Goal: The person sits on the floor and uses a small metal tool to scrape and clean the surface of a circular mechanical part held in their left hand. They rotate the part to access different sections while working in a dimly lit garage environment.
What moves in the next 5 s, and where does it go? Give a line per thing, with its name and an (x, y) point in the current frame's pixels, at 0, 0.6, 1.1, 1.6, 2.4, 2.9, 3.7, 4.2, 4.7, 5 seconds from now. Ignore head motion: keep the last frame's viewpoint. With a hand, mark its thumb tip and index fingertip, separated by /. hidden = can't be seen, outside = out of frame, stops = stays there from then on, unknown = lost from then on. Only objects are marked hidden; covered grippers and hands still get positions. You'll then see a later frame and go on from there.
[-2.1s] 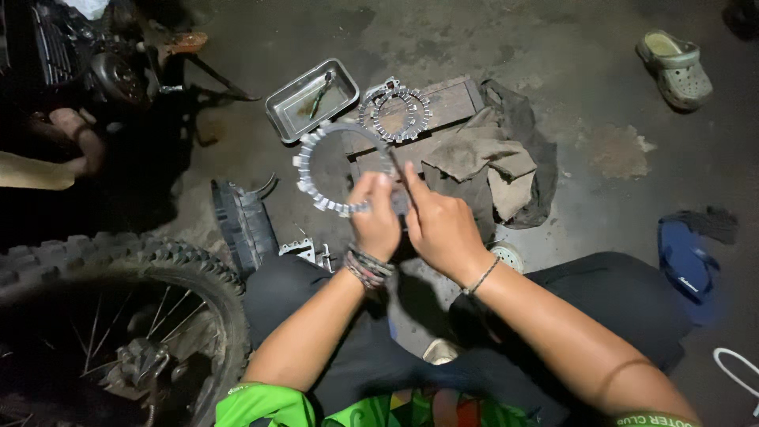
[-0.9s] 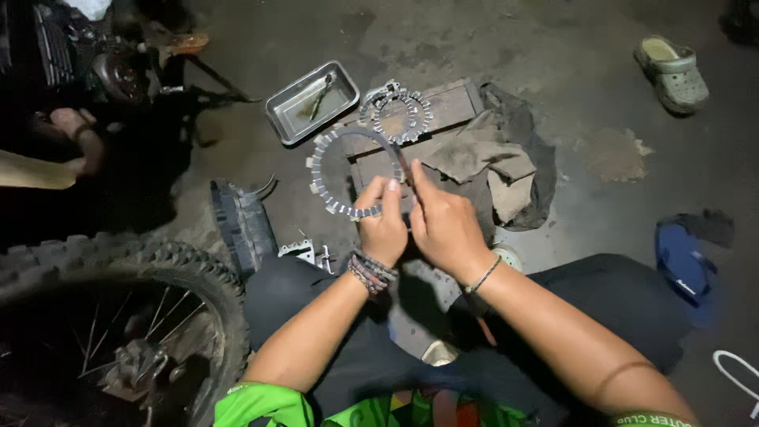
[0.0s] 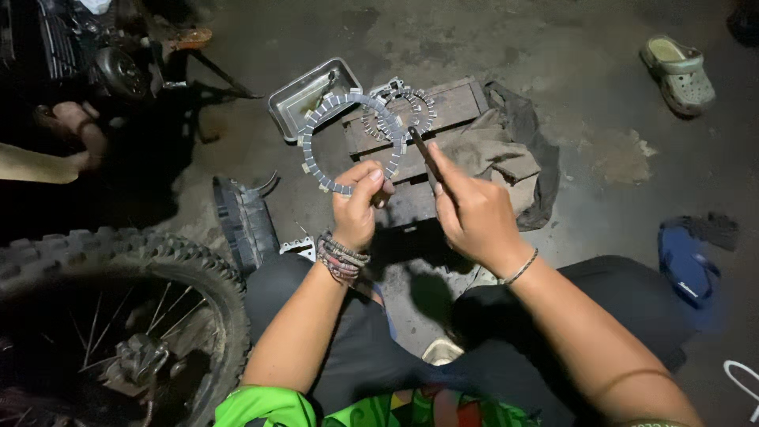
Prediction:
gray clutch friction plate ring: (352, 145) (350, 148) (355, 167) (372, 170) (339, 159) (346, 161) (330, 158) (349, 154) (356, 142) (356, 142)
long thin rusty metal blade: (465, 219) (463, 233) (447, 241) (452, 236) (459, 236) (452, 230) (446, 231) (463, 219) (494, 188) (510, 183)
left hand: (381, 171)/(385, 187) (388, 168)/(399, 186) (390, 177)/(407, 194) (402, 179)/(406, 199) (374, 167)/(388, 185) (384, 174)/(400, 188) (369, 169)/(385, 183) (384, 169)/(398, 186) (387, 177)/(392, 193) (385, 172)/(391, 191)
right hand: (444, 189)/(427, 147) (444, 193)/(438, 150) (423, 209)/(413, 160) (424, 205)/(421, 154) (433, 211)/(422, 160) (427, 203)/(414, 154) (423, 206)/(411, 156) (434, 202)/(418, 150) (460, 182)/(429, 146) (462, 176)/(434, 151)

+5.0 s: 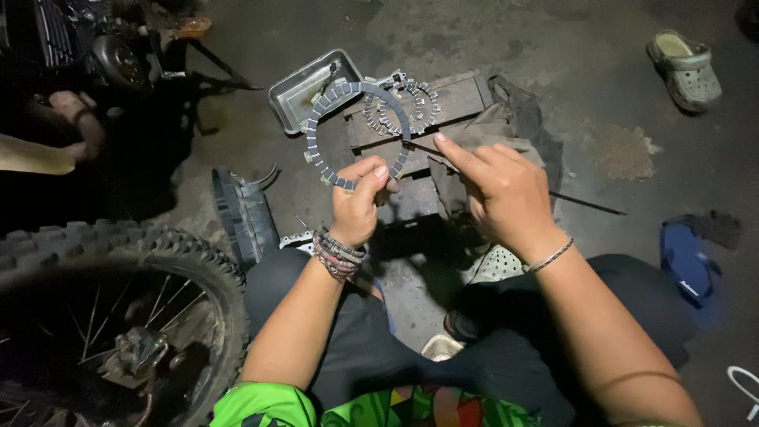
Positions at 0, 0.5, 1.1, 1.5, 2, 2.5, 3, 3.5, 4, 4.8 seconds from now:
gray clutch friction plate ring: (358, 135) (369, 141) (348, 135) (341, 129) (353, 135) (345, 133) (354, 140) (355, 135) (356, 136) (378, 147)
left hand: (387, 167)/(393, 186) (400, 171)/(405, 191) (384, 166)/(387, 184) (370, 159)/(375, 178) (385, 167)/(394, 186) (377, 164)/(388, 183) (388, 169)/(397, 189) (384, 165)/(392, 186) (386, 165)/(396, 186) (408, 175)/(415, 193)
right hand: (466, 172)/(438, 146) (464, 190)/(438, 151) (473, 185)/(450, 150) (473, 161)/(451, 143) (470, 164)/(447, 150) (473, 167)/(449, 149) (472, 170)/(448, 150) (478, 160)/(454, 136) (471, 164)/(448, 148) (463, 167)/(436, 152)

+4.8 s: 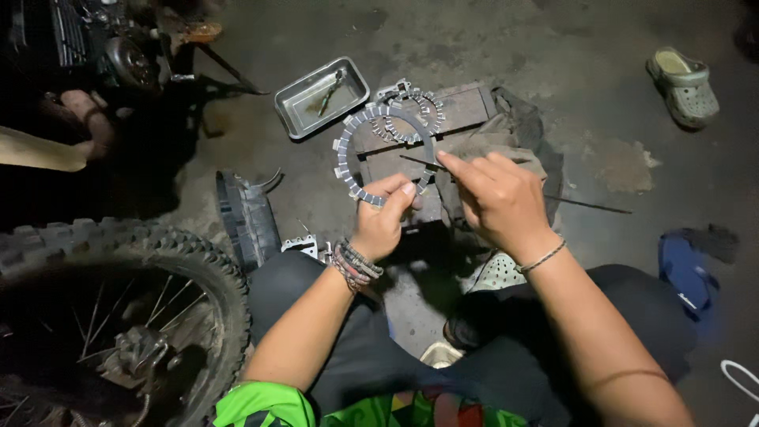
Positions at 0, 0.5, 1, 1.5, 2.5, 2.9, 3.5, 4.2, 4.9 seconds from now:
gray clutch friction plate ring: (387, 155) (384, 154) (345, 136) (356, 141) (369, 150) (347, 141) (359, 146) (363, 148) (368, 152)
long thin rusty metal blade: (515, 185) (518, 184) (544, 185) (524, 183) (514, 180) (526, 177) (522, 180) (527, 180) (515, 178)
left hand: (415, 183)/(422, 201) (411, 183)/(418, 202) (375, 160)/(382, 173) (385, 172)/(395, 191) (400, 178)/(405, 199) (378, 170)/(389, 190) (390, 175)/(399, 196) (395, 176)/(402, 200) (400, 182)/(403, 206)
right hand: (469, 177)/(444, 161) (471, 180)/(446, 162) (485, 180)/(466, 162) (473, 175)/(452, 156) (468, 177)/(448, 163) (476, 168)/(456, 155) (468, 175)/(448, 159) (471, 174)/(452, 162) (467, 183)/(442, 163)

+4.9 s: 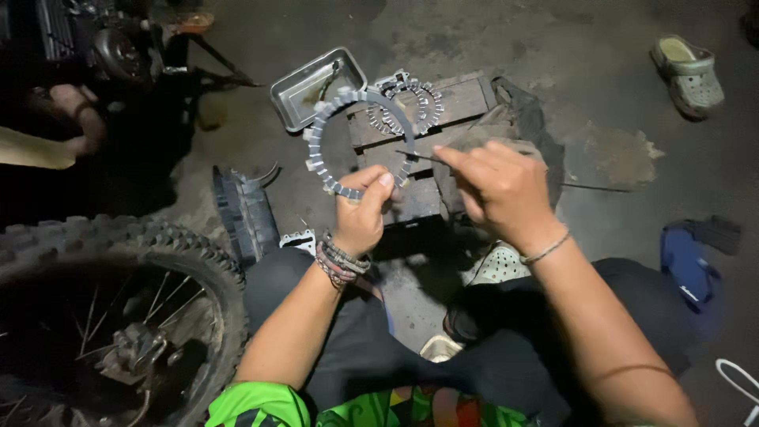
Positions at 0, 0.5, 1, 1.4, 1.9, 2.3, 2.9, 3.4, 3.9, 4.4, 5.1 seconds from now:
gray clutch friction plate ring: (362, 145) (330, 130) (346, 139) (356, 143) (356, 143) (356, 139) (344, 140) (363, 149) (357, 145) (331, 136) (422, 188)
long thin rusty metal blade: (514, 171) (543, 170) (520, 173) (510, 171) (522, 168) (522, 166) (519, 169) (510, 170) (519, 169) (524, 166) (521, 204)
left hand: (395, 175)/(399, 201) (366, 161)/(376, 181) (382, 169)/(390, 192) (390, 174)/(390, 199) (390, 170)/(394, 199) (389, 166)/(393, 193) (380, 168)/(387, 194) (397, 176)/(401, 203) (390, 170)/(391, 199) (367, 162)/(380, 182) (377, 206)/(378, 166)
right hand: (464, 176)/(438, 156) (490, 164)/(466, 145) (469, 166)/(444, 149) (462, 172)/(438, 155) (470, 167)/(445, 155) (467, 164)/(450, 153) (467, 163)/(446, 150) (455, 172)/(437, 157) (464, 173)/(448, 157) (474, 155)/(457, 142) (467, 158)/(473, 174)

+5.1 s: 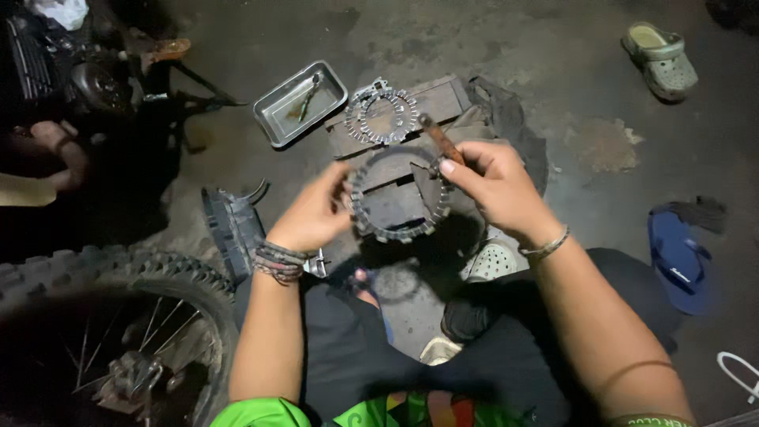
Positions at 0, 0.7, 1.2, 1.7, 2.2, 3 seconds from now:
gray clutch friction plate ring: (400, 192) (389, 214) (388, 189) (387, 188) (384, 188) (390, 185)
long thin rusty metal blade: (496, 199) (475, 202) (439, 232) (431, 233) (430, 238) (438, 233)
left hand: (359, 213)/(356, 174) (388, 182)/(388, 200) (350, 165)/(369, 168) (350, 166)/(370, 179) (349, 167)/(372, 185) (350, 161)/(372, 177)
right hand: (439, 159)/(447, 174) (428, 161)/(422, 173) (408, 205)/(396, 153) (408, 215)/(381, 166) (404, 216)/(381, 165) (415, 210)/(389, 160)

